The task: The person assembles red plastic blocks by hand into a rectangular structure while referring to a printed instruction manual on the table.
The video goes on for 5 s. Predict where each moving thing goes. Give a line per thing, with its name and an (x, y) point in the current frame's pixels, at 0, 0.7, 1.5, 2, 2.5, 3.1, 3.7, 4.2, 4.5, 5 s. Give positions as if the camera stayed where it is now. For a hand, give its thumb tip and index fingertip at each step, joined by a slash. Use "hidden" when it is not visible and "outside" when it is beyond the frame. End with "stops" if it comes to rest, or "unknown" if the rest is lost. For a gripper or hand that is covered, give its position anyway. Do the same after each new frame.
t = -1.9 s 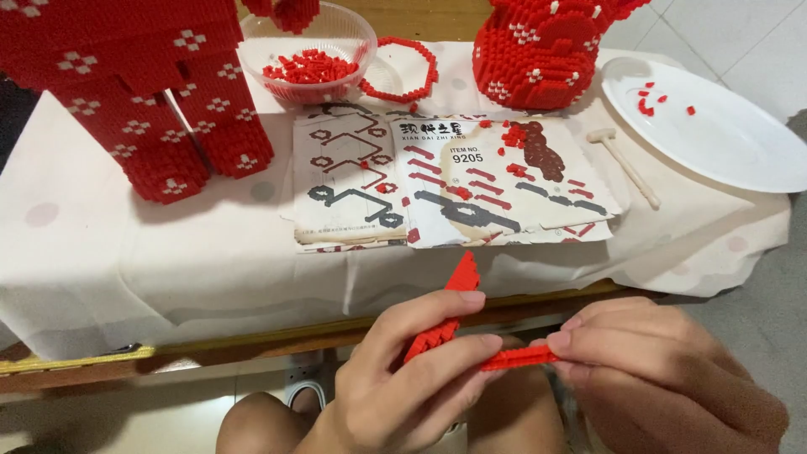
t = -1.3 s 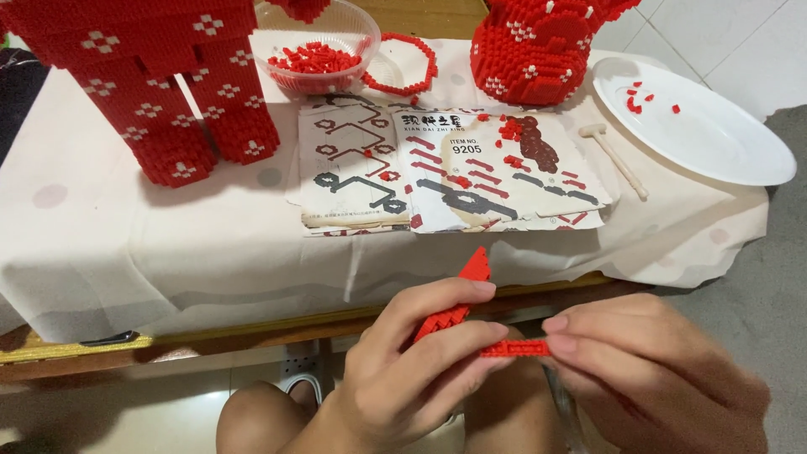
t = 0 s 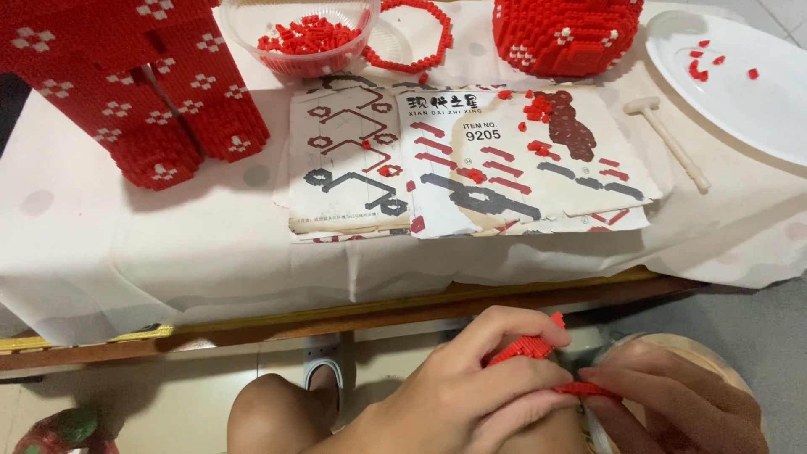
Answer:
red rectangular block frame: (527, 347) (457, 271) (414, 124) (511, 174) (494, 202) (497, 206) (504, 212) (513, 213) (531, 260) (438, 139)
thin red block strip: (585, 390) (672, 336) (653, 189) (583, 215) (557, 246) (562, 253) (564, 256) (570, 250) (577, 220) (603, 188)
left hand: (552, 393)/(565, 377) (501, 312)/(503, 291) (458, 152)/(452, 137) (562, 217)/(582, 191) (536, 254)/(544, 236) (532, 263)/(551, 235) (537, 264)/(550, 247) (544, 263)/(562, 243) (564, 302)/(580, 296) (475, 170)/(448, 167)
right hand: (581, 389)/(588, 374) (665, 342)/(650, 316) (662, 193)/(671, 179) (578, 224)/(586, 209) (561, 251)/(556, 250) (557, 260)/(558, 259) (563, 265)/(565, 262) (564, 255)/(569, 251) (575, 224)/(573, 221) (595, 194)/(601, 183)

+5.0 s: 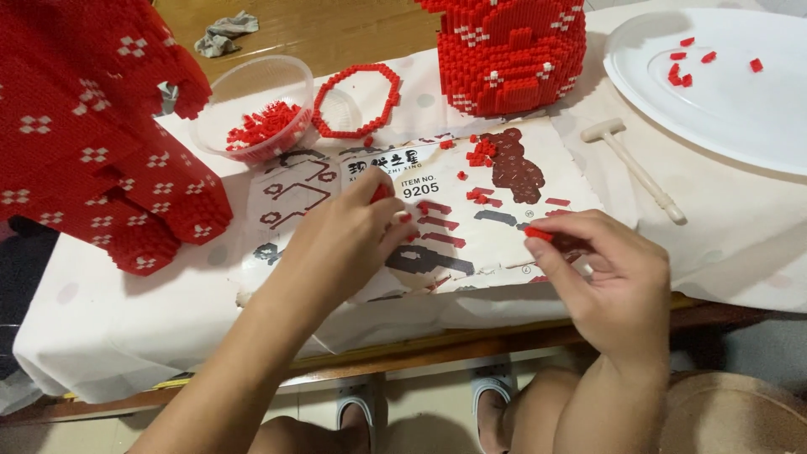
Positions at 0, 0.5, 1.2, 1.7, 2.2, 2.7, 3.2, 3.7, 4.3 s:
red rectangular block frame: (376, 199) (394, 288) (464, 373) (465, 376) (459, 378) (403, 393) (302, 328) (285, 338) (296, 334)
thin red block strip: (538, 233) (563, 245) (480, 336) (468, 340) (458, 391) hidden hidden hidden hidden
left hand: (415, 224)/(394, 222) (391, 248)/(401, 225) (425, 329)/(460, 296) (432, 342)/(463, 313) (455, 411)/(442, 374) (388, 386)/(374, 370) (273, 317)/(270, 303) (236, 313)/(254, 278) (286, 317)/(280, 303)
right hand: (531, 240)/(536, 229) (559, 252)/(568, 235) (490, 347)/(496, 328) (479, 349)/(482, 338) (470, 391)/(500, 336) (560, 212)/(545, 209) (495, 134)/(489, 131) (500, 155)/(492, 152) (477, 162)/(484, 162)

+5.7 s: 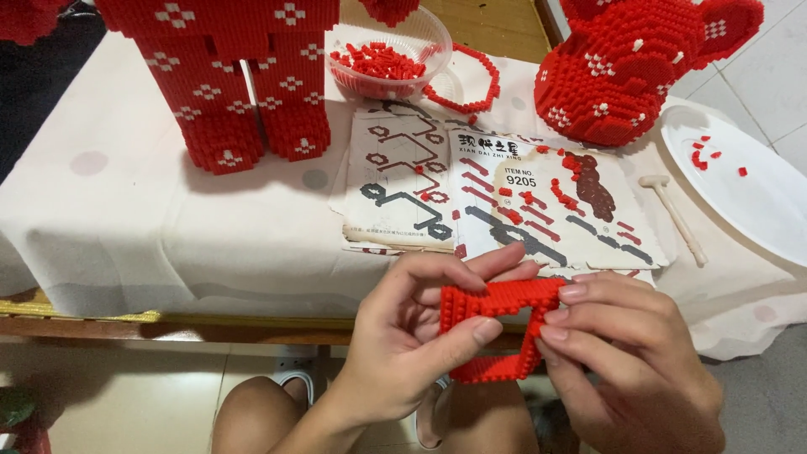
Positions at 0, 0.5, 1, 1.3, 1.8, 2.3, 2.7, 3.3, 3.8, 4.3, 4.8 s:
red rectangular block frame: (496, 328) (499, 333) (478, 304) (479, 306) (489, 326) (487, 326) (495, 329) (489, 328) (412, 286) (453, 253) (496, 277)
short red block piece: (551, 306) (576, 340) (538, 286) (521, 261) (498, 229) stops
short red block piece: hidden hidden hidden hidden (490, 285) (492, 287) (575, 307) (607, 317) (572, 231) (571, 227) (569, 223)
small red block: hidden hidden hidden hidden hidden hidden hidden hidden hidden (511, 217) (553, 258)
left hand: (488, 331)/(475, 292) (488, 340)/(469, 307) (467, 276)/(449, 256) (470, 280)/(454, 260) (490, 310)/(474, 278) (488, 316)/(472, 285) (482, 319)/(474, 285) (479, 295)/(469, 273) (395, 257)/(385, 242) (440, 226)/(440, 210) (491, 272)/(494, 242)
right hand: (535, 329)/(553, 331) (570, 343)/(592, 353) (507, 232)/(505, 228) (546, 262)/(556, 248) (503, 290)/(507, 274) (505, 293)/(507, 276) (586, 310)/(587, 289) (605, 310)/(613, 307) (577, 238)/(573, 228) (508, 224)/(513, 212) (559, 249)/(565, 247)

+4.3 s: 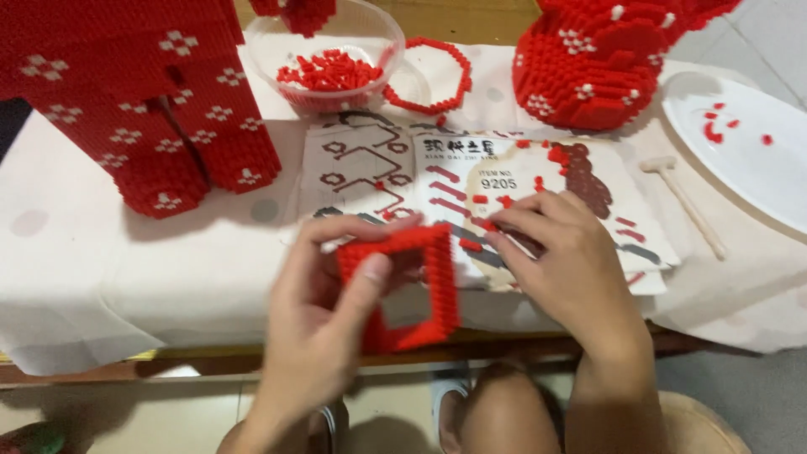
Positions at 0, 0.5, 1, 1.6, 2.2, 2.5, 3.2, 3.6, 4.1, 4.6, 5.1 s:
red rectangular block frame: (400, 289) (460, 306) (460, 320) (461, 348) (451, 336) (437, 333) (443, 317) (438, 318) (440, 319) (443, 305) (441, 332)
small red block: (489, 226) (532, 274) (471, 298) hidden hidden hidden hidden hidden hidden hidden hidden
small red block: (480, 199) (480, 199) (480, 199) (480, 199) (480, 199) (478, 197) (508, 229) (498, 229) (492, 232) stops
left hand: (380, 261)/(382, 240) (453, 302)/(459, 265) (458, 311)/(473, 269) (469, 346)/(478, 314) (443, 317)/(450, 308) (422, 301)/(434, 288) (422, 289)/(439, 274) (418, 290)/(436, 275) (419, 294)/(437, 278) (453, 324)/(428, 278) (424, 310)/(406, 276)
right hand: (487, 234)/(491, 220) (538, 263)/(545, 260) (498, 298)/(484, 295) (490, 341)/(484, 340) (519, 210)/(508, 193) (486, 202)/(480, 195) (519, 226)/(517, 223) (507, 230)/(504, 224) (502, 234)/(500, 226) stops

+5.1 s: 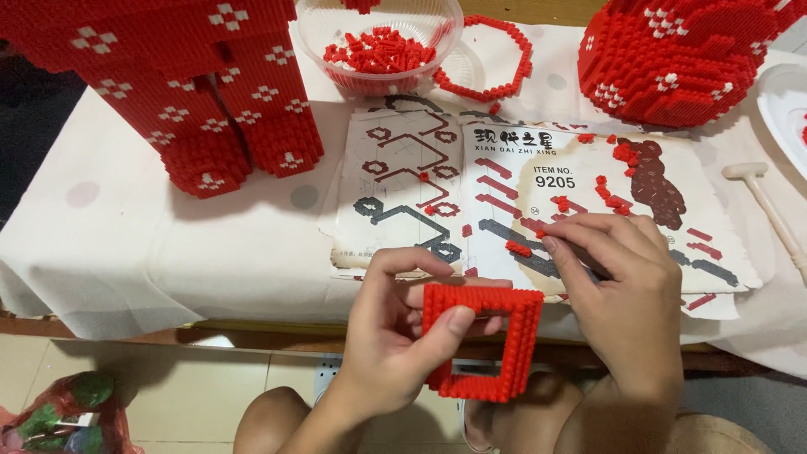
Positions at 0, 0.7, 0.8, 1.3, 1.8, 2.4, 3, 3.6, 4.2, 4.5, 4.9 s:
red rectangular block frame: (480, 340) (475, 337) (474, 337) (479, 329) (450, 321) (321, 281) (390, 338) (455, 333) (462, 336) (465, 339) (458, 341)
small red block: (541, 233) (502, 303) (501, 303) (508, 324) (552, 238) hidden hidden hidden hidden hidden hidden
small red block: (430, 209) (430, 209) (430, 209) (430, 209) (430, 209) (426, 210) (457, 263) (491, 286) (484, 286) (478, 288) (473, 290)
left hand: (464, 315)/(446, 276) (471, 312)/(458, 291) (471, 312)/(461, 292) (482, 339)/(469, 313) (442, 298)/(434, 282) (273, 253)/(269, 238) (373, 286)/(392, 263) (444, 287)/(461, 279) (452, 286)/(468, 275) (463, 300)/(474, 279) (458, 302)/(470, 286)
right hand: (549, 237)/(548, 226) (502, 305)/(532, 330) (511, 309)/(528, 326) (508, 323)/(520, 326) (563, 237)/(562, 233) (441, 217)/(442, 207) (483, 256)/(483, 243) (497, 277)/(514, 278) (492, 284)/(502, 287) stops

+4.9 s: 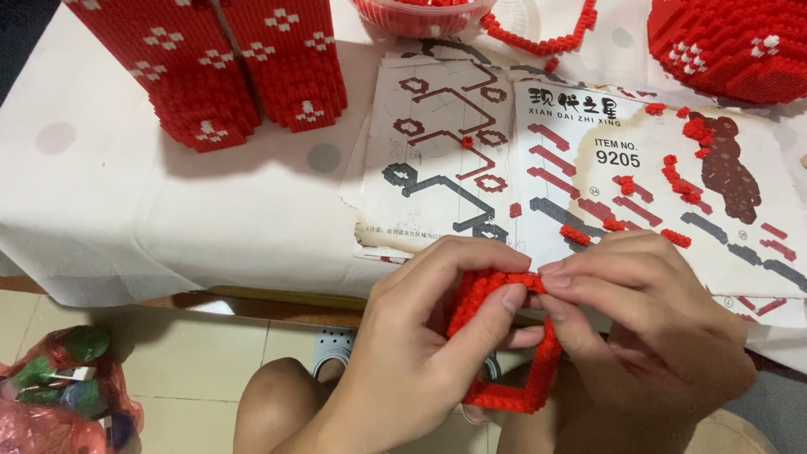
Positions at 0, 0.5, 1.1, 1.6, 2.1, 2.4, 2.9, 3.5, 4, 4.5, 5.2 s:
red rectangular block frame: (504, 339) (505, 342) (501, 342) (499, 343) (512, 343) (530, 332) (541, 331) (565, 352) (548, 363) (541, 365) (534, 343)
left hand: (514, 296)/(526, 276) (514, 294)/(526, 280) (516, 297)/(527, 279) (516, 300)/(527, 282) (531, 313)/(539, 287) (537, 344)/(559, 327) (538, 363)/(571, 352) (550, 394)/(576, 362) (557, 409)/(580, 380) (555, 405)/(575, 376) (562, 367)/(563, 306)
right hand: (541, 277)/(556, 283) (544, 274)/(563, 286) (549, 273)/(562, 289) (550, 273)/(554, 291) (549, 299)/(551, 294) (564, 329)/(571, 300) (570, 362)/(577, 340) (584, 392)/(583, 370) (575, 397)/(580, 370) (581, 389)/(586, 360) (572, 337)/(580, 320)

